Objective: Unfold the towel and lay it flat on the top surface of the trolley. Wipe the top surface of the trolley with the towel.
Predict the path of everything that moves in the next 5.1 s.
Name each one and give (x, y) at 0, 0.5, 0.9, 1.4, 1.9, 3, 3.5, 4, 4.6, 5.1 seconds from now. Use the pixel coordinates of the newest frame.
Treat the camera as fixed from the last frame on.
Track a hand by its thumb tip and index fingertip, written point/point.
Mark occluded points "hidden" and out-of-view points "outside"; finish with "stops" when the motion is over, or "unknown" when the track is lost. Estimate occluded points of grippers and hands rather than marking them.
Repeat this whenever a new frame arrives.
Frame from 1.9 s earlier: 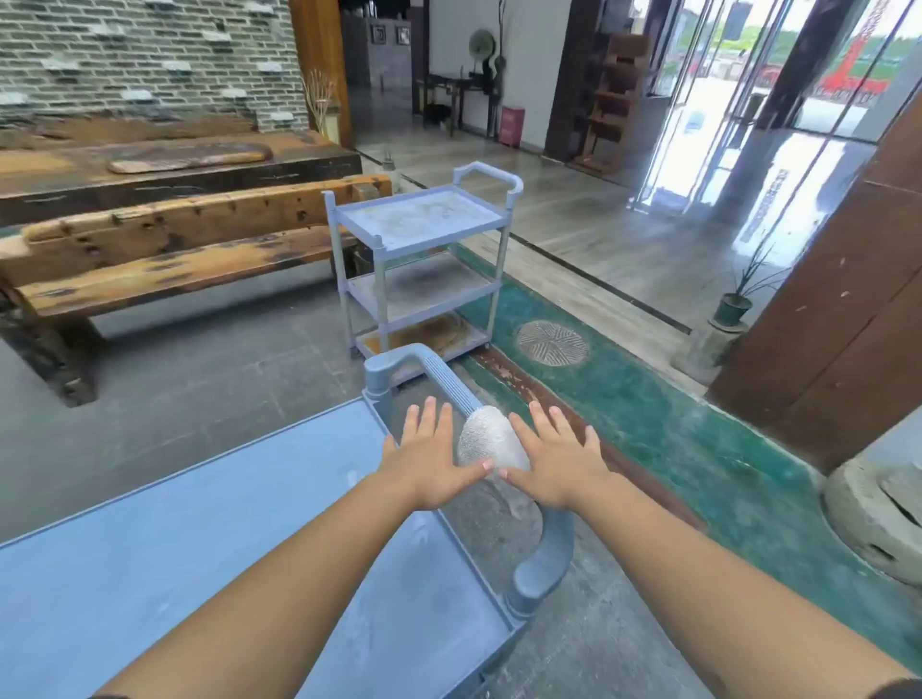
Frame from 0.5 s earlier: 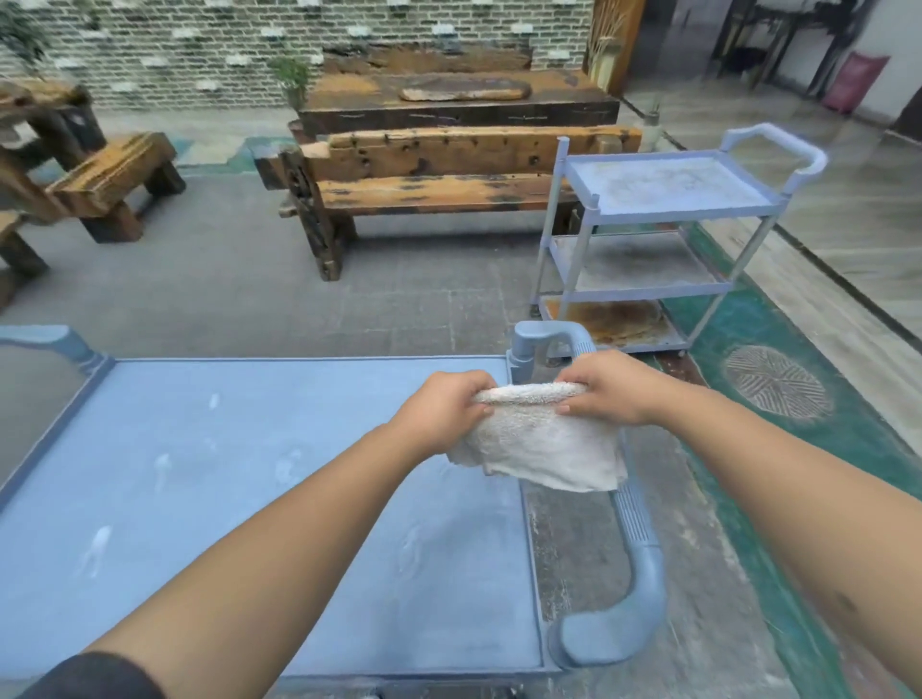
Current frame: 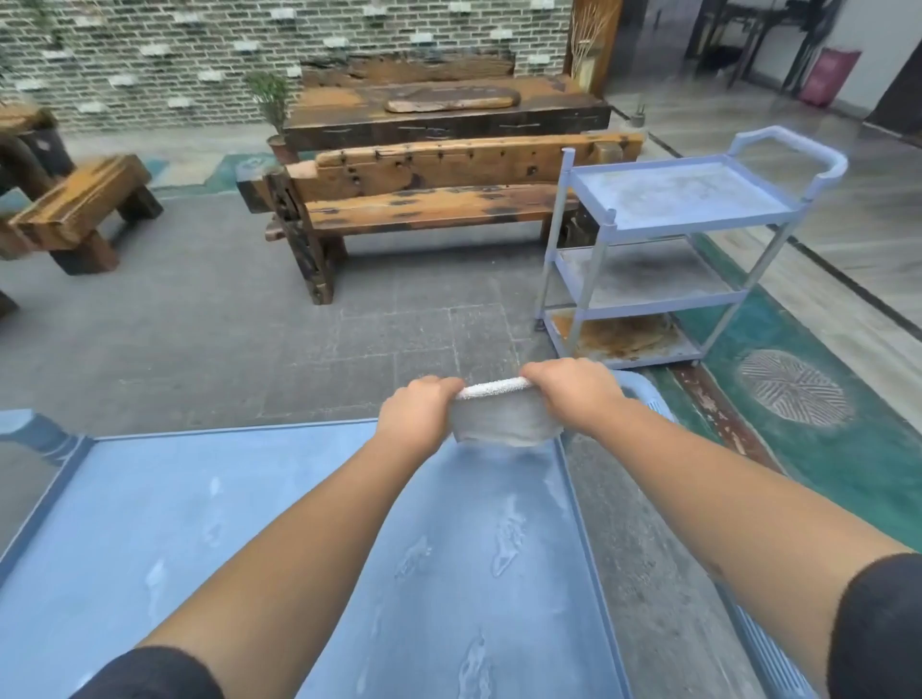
white folded towel: (503, 414) (485, 447) (487, 449) (489, 452) (491, 480) outside outside outside outside outside
left hand: (426, 416)/(453, 403) (437, 504)/(456, 474) (407, 479)/(398, 443) (407, 471)/(396, 434) (409, 474)/(397, 439) (408, 481)/(396, 445) (327, 658)/(323, 571) outside/(300, 658) outside/(297, 661) outside/(263, 662)
right hand: (562, 386)/(539, 386) (530, 483)/(520, 468) (433, 457)/(466, 414) (424, 453)/(462, 412) (426, 490)/(464, 440) outside/(491, 646) outside/(490, 642) outside/(485, 636) outside/(340, 650) outside/(347, 657)

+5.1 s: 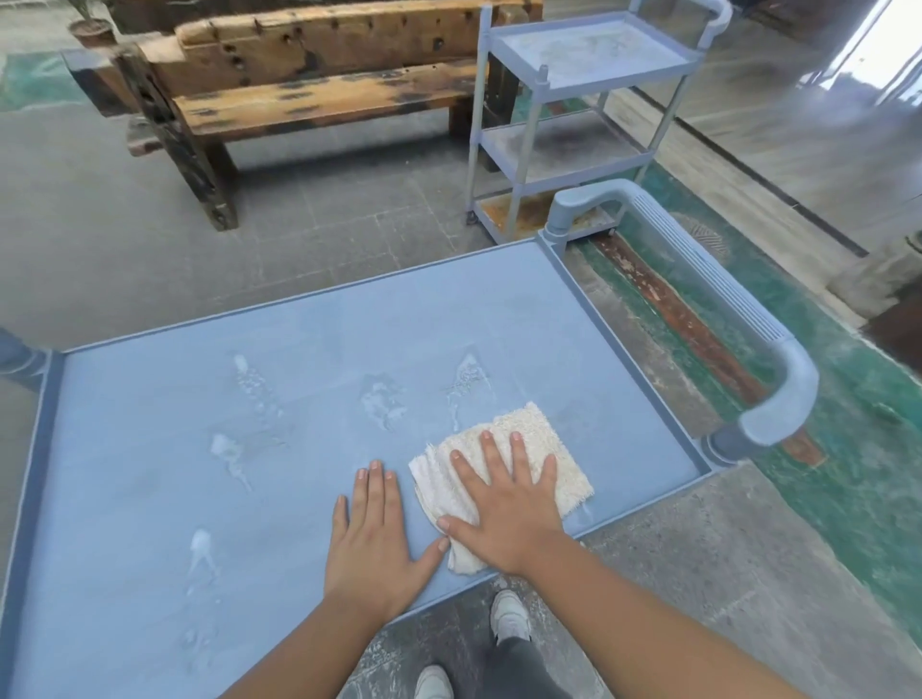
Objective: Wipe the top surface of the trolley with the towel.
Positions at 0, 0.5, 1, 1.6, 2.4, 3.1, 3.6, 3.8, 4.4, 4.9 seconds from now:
white folded towel: (498, 483) (489, 448) (459, 328) (448, 300) (505, 500) (566, 432) (471, 437) (540, 397) (518, 406) (416, 483)
left hand: (444, 535)/(385, 468) (447, 560)/(391, 491) (450, 563)/(391, 487) (451, 558)/(392, 488) (419, 527)/(389, 472) (423, 529)/(391, 472) (430, 526)/(396, 469) (425, 528)/(390, 474) (375, 536)/(325, 480) (340, 538)/(301, 484)
right hand: (437, 517)/(456, 447) (427, 470)/(450, 408) (406, 334)/(427, 299) (397, 316)/(416, 282) (446, 538)/(468, 459) (498, 442)/(527, 391) (420, 460)/(438, 405) (489, 409)/(513, 366) (460, 426)/(480, 381) (378, 499)/(385, 457)

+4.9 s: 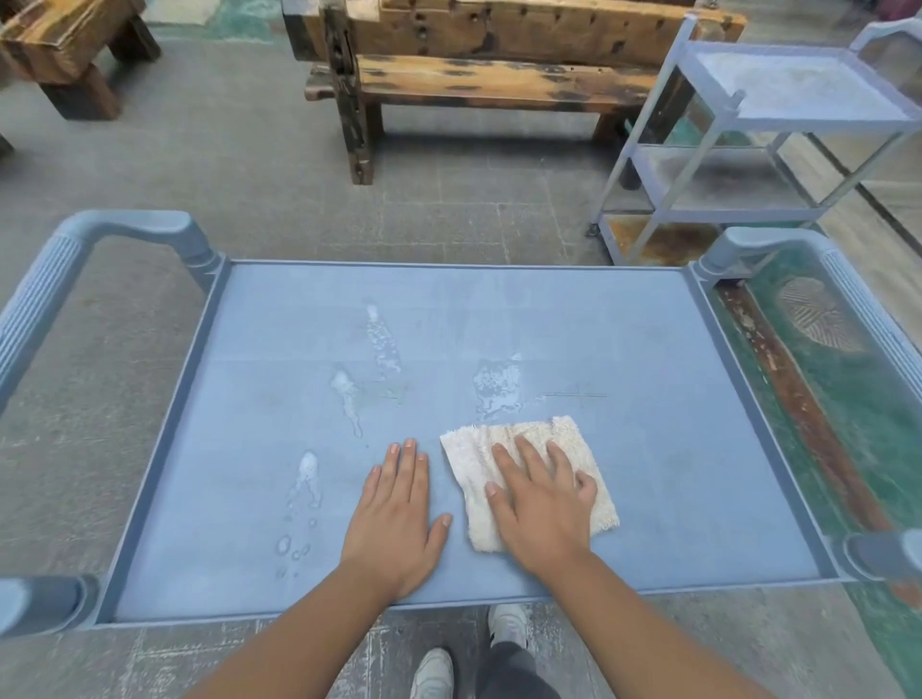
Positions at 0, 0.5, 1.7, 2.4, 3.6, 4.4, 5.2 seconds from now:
white folded towel: (527, 480) (516, 422) (504, 391) (519, 526) (481, 374) (601, 501) (589, 423)
left hand: (447, 507)/(421, 443) (456, 537)/(419, 469) (447, 519)/(417, 464) (436, 511)/(423, 451) (435, 516)/(418, 453) (444, 512)/(426, 450) (455, 512)/(432, 450)
right hand: (491, 484)/(499, 444) (458, 419)/(486, 377) (449, 400)/(469, 359) (454, 539)/(474, 480) (429, 381)/(451, 345) (559, 511)/(582, 452) (533, 418)/(563, 376)

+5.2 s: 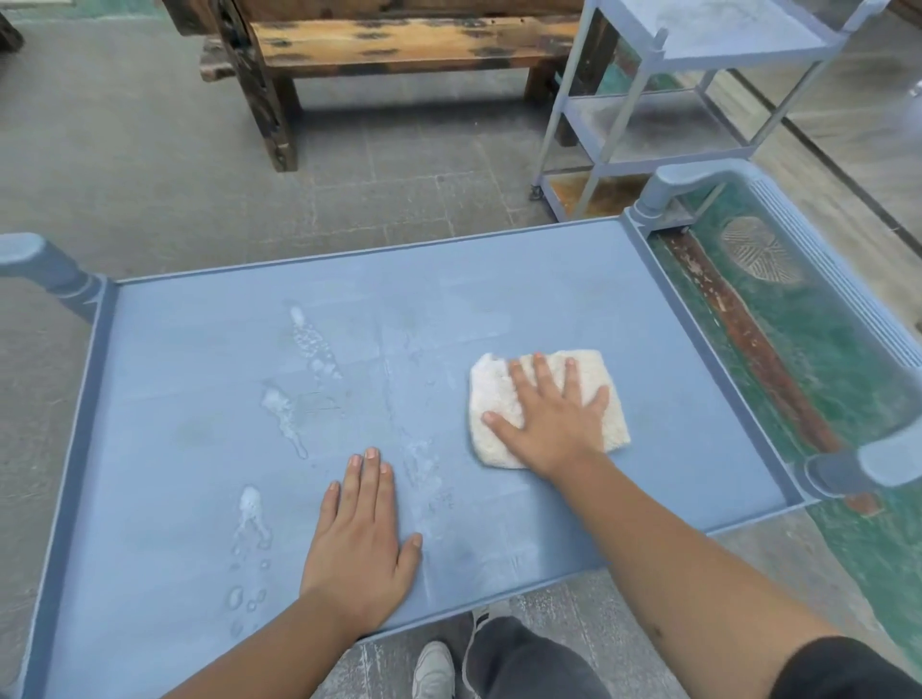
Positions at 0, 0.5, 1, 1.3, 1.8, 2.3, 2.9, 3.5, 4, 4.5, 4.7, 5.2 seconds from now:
white folded towel: (547, 408) (523, 384) (601, 365) (593, 370) (466, 387) (297, 416) (298, 393) (317, 291) (423, 282) (164, 315) stops
left hand: (415, 530)/(383, 465) (411, 536)/(379, 471) (386, 515)/(357, 446) (186, 481)/(186, 438) (181, 482)/(187, 436) (183, 480)/(180, 429) (187, 490)/(187, 437) (195, 498)/(194, 440) (196, 502)/(195, 443) (193, 503)/(195, 455) (176, 497)/(180, 447) (127, 469)/(76, 419)
right hand: (487, 413)/(515, 361) (492, 403)/(502, 349) (558, 372)/(574, 332) (544, 376)/(561, 337) (411, 395)/(442, 356) (234, 446)/(272, 387) (217, 427)/(255, 361) (254, 305)/(288, 269) (358, 287)/(399, 256) (77, 327)/(119, 294) (68, 329)/(117, 292) (90, 348)/(123, 301)

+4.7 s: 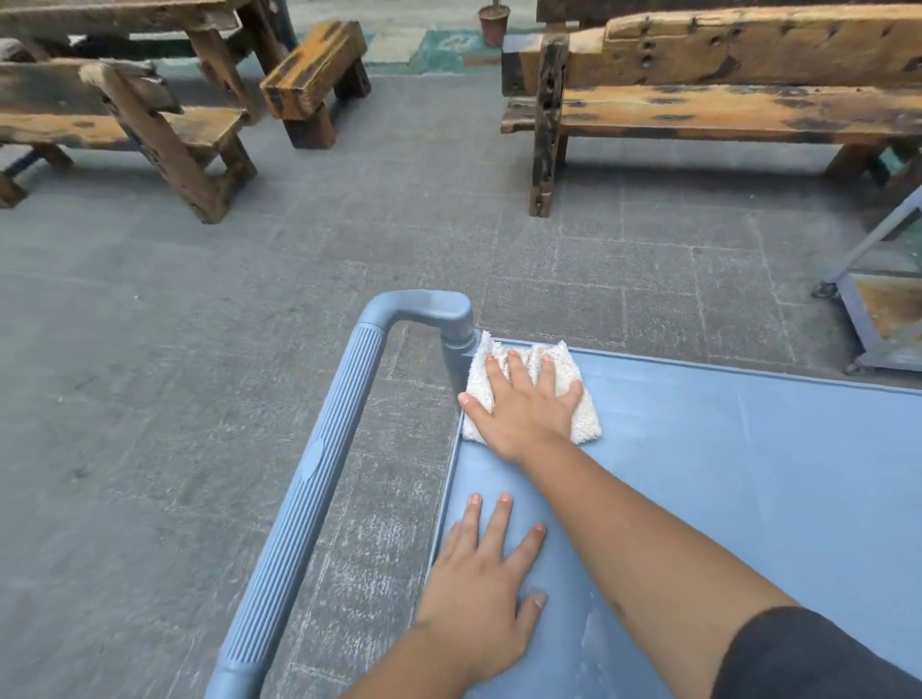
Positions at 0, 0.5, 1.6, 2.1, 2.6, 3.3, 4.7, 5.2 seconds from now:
white folded towel: (529, 389) (532, 396) (529, 667) (667, 446) outside outside (483, 660) outside
left hand: (535, 612)/(530, 543) (498, 559)/(458, 482) (470, 541)/(446, 482) (475, 545)/(452, 479) (477, 549)/(457, 487) (492, 562)/(450, 489) outside outside
right hand: (465, 389)/(490, 354) (474, 411)/(495, 366) outside/(462, 615) (599, 451)/(628, 402) outside/(482, 696) outside (408, 679)/(442, 596) outside/(453, 668)

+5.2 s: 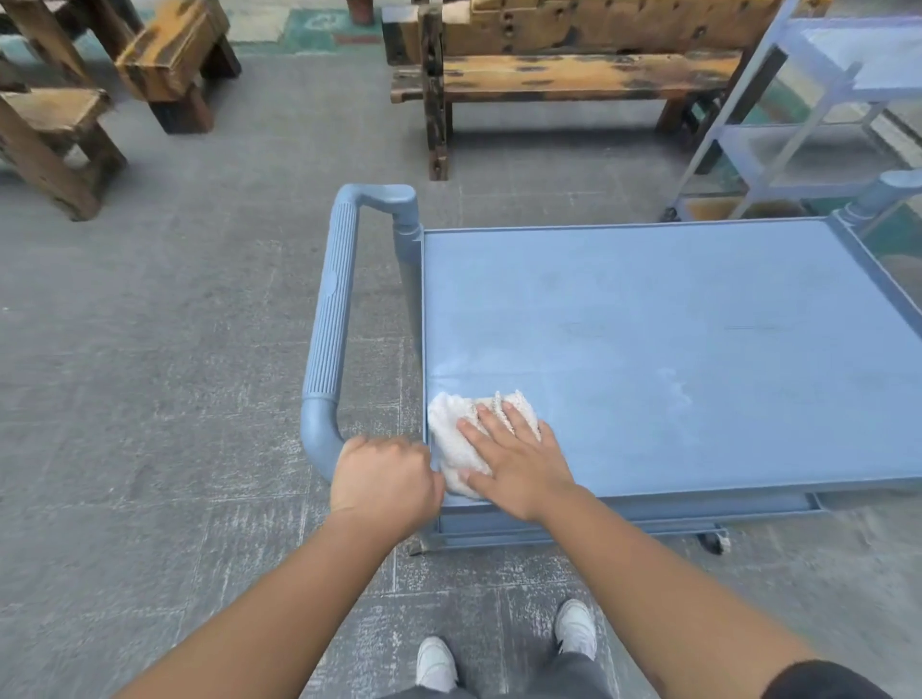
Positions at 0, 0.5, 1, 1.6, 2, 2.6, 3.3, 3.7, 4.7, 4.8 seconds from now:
white folded towel: (483, 441) (806, 400) (629, 386) (484, 419) hidden hidden (717, 359) (706, 366) (708, 414) (710, 415)
left hand: (419, 486)/(404, 489) (429, 469)/(410, 491) (426, 481)/(409, 491) (427, 487)/(409, 496) unknown
right hand: (462, 469)/(461, 418) (769, 415)/(788, 380) (585, 404)/(593, 356) (442, 438)/(437, 392) unknown

